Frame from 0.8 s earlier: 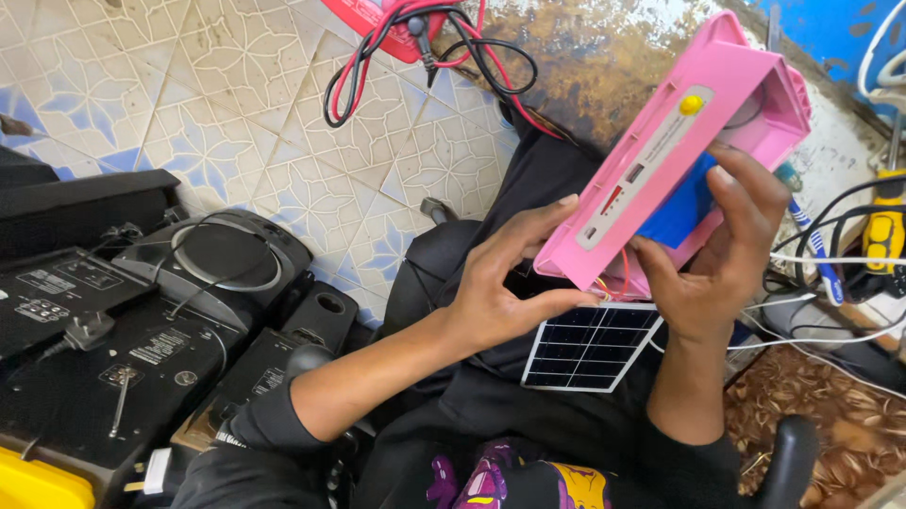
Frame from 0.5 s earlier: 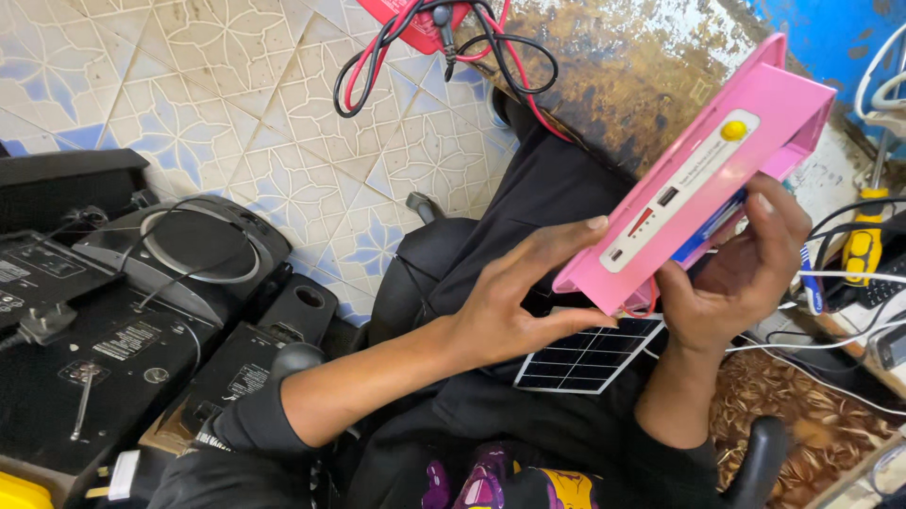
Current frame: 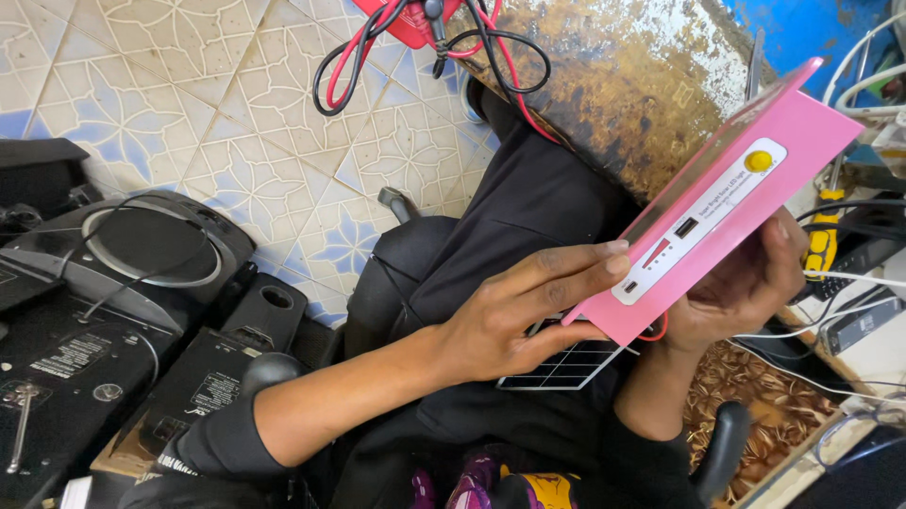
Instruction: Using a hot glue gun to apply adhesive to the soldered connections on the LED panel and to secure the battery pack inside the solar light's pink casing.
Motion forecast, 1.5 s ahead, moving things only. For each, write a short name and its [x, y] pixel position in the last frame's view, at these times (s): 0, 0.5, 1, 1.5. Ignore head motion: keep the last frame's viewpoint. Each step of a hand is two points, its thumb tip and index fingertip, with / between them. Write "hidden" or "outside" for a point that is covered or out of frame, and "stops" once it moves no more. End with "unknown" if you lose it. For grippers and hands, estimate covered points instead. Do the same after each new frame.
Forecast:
left hand: [604, 340]/[617, 270] [600, 339]/[617, 272] [604, 338]/[619, 274] [599, 320]/[616, 258]

